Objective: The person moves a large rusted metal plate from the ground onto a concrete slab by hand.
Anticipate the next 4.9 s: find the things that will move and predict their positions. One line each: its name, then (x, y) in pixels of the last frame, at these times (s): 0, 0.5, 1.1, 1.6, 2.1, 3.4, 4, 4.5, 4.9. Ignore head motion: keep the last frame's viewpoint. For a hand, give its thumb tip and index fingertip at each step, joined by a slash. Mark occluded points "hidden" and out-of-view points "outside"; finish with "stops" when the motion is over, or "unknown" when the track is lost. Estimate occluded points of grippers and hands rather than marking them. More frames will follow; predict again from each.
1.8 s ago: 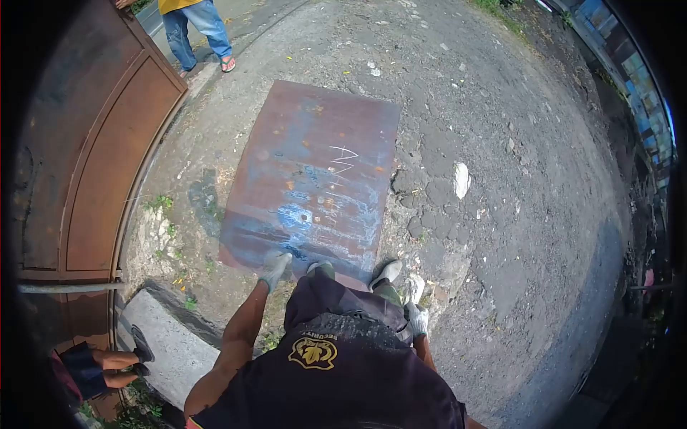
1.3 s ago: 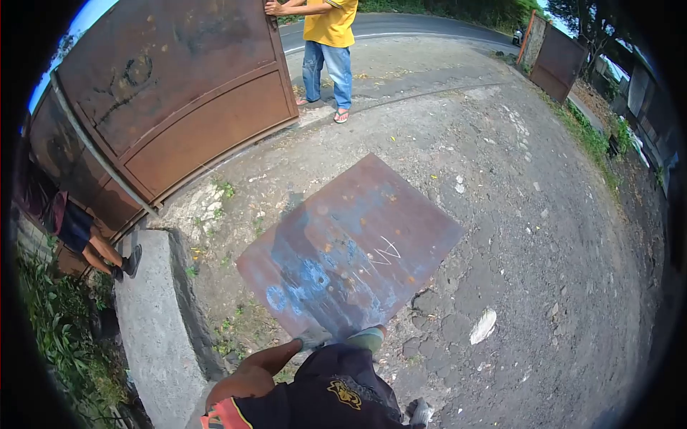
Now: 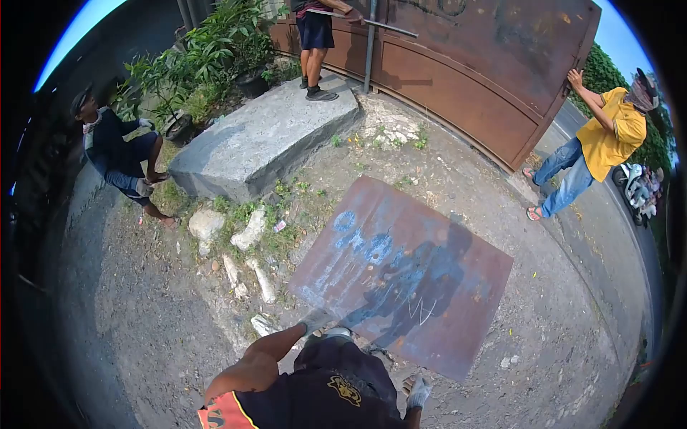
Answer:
large rusted metal plate: (406, 275) (406, 275) (406, 275) (406, 275) (406, 275) (395, 293) (399, 285) (403, 263) (382, 253)
left hand: (331, 318)/(329, 320) (325, 331)/(322, 335) (336, 327)/(333, 332) (331, 322)/(328, 325) (332, 325)/(329, 329) (353, 324)/(353, 325) (351, 323)/(354, 323) (364, 308)/(363, 307) (348, 277)/(349, 281)
right hand: (419, 374)/(413, 378) (407, 373)/(402, 375) (408, 375)/(400, 378) (404, 369)/(397, 372) (400, 377)/(394, 382) (367, 352)/(365, 351) (363, 351)/(361, 352) (401, 357)/(395, 360) (393, 358)/(410, 356)

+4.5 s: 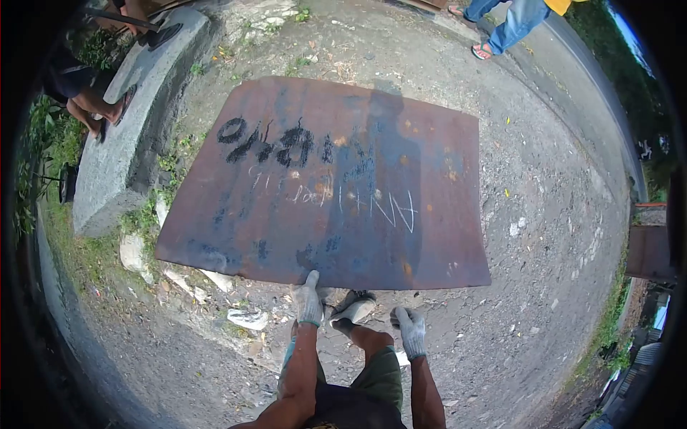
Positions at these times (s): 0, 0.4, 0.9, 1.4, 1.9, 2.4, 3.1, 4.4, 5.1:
large rusted metal plate: (338, 172) (287, 184) (291, 169) (302, 130) (321, 58) (324, 56) (316, 43) (130, 155) (110, 160)
left hand: (315, 271)/(313, 268) (249, 272)/(257, 272) (253, 245)/(261, 256) (200, 152)/(223, 194) (153, 87)/(156, 95) outside outside unknown
right hand: (400, 308)/(394, 312) (390, 336)/(414, 324) (361, 294)/(368, 275) (398, 216)/(406, 209) (453, 36)/(473, 36) (458, 33)/(483, 35) (473, 14)/(489, 14) unknown

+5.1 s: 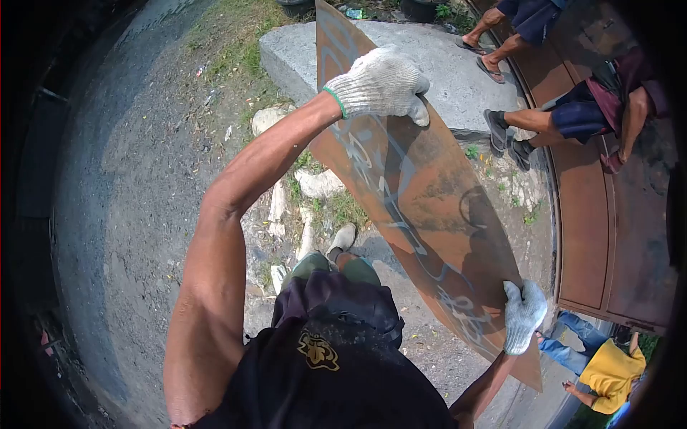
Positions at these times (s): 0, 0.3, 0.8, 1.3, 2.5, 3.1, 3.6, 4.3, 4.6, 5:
large rusted metal plate: (424, 204) (395, 155) (303, 73) (285, 60) (258, 49) (257, 22) (230, 13) (226, 14) (221, 5) outside
left hand: (419, 115)/(408, 90) (382, 74)/(371, 52) (294, 17)/(291, 4) outside (254, 1)/outside outside outside outside outside outside
right hand: (511, 284)/(521, 294) (499, 242)/(509, 251) (412, 143)/(427, 153) (355, 90)/(369, 82) (354, 88)/(365, 90) (327, 43)/(338, 38) (270, 10)/(273, 5) outside (236, 0)/outside outside

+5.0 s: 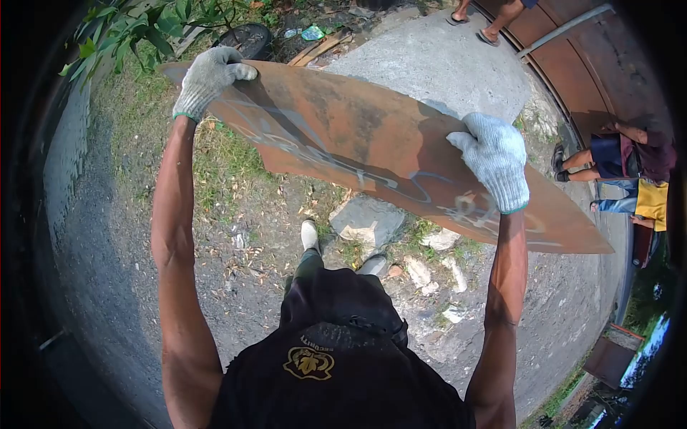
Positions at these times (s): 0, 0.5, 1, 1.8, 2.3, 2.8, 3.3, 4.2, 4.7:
large rusted metal plate: (365, 145) (383, 134) (389, 132) (415, 142) (419, 150) (419, 151) (414, 152) (392, 141) (419, 161)
left hand: (251, 71)/(240, 60) (282, 44)/(267, 36) (283, 38)/(275, 19) (276, 40)/(266, 15) (277, 40)/(266, 16) (271, 39)/(265, 15) (277, 37)/(271, 18) (280, 34)/(272, 18) (279, 31)/(272, 15)
right hand: (457, 136)/(471, 131) (472, 105)/(484, 99) (473, 96)/(484, 88) (476, 103)/(490, 85) (483, 108)/(498, 88) (482, 108)/(500, 89) (485, 107)/(501, 91) (487, 103)/(499, 92) (491, 118)/(504, 111)

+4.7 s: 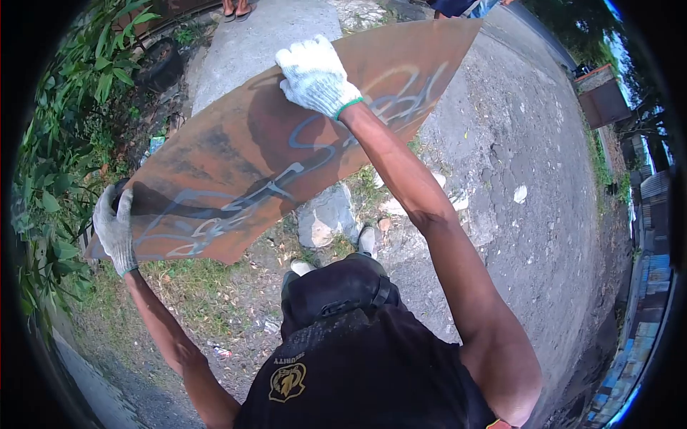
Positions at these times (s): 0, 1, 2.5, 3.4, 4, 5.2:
large rusted metal plate: (279, 161) (271, 152) (263, 207) (261, 242) (233, 257) (283, 140)
left hand: (125, 192)/(113, 187) (144, 170)/(129, 167) (168, 262)/(151, 262) (147, 333)/(148, 330) (150, 322)/(142, 325) (100, 254)/(112, 259)
right hand: (288, 79)/(289, 64) (284, 70)/(277, 47) (408, 112)/(409, 93) (437, 160)/(437, 147) (427, 145)/(429, 131) (320, 41)/(325, 29)

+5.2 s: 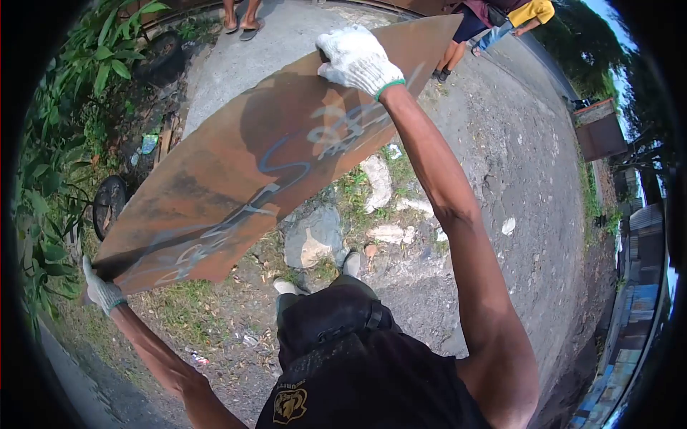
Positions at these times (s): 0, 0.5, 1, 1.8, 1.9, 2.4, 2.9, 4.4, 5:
large rusted metal plate: (274, 166) (281, 155) (270, 160) (268, 147) (271, 149) (282, 178) (311, 200) (395, 225) (491, 224)
left hand: (83, 258)/(95, 263) (83, 247)/(94, 257) (83, 240)/(97, 255) (82, 241)/(95, 253) (82, 244)/(96, 256) (91, 281)/(104, 287) (124, 284)/(95, 291) (217, 320)/(197, 328) (391, 237)/(364, 233)
right hand: (323, 64)/(330, 51) (318, 58)/(317, 48) (310, 54)/(310, 44) (297, 52)/(299, 41) (304, 55)/(306, 43) (334, 86)/(341, 67) (364, 117)/(372, 103) (451, 171)/(460, 156) (532, 183)/(543, 177)

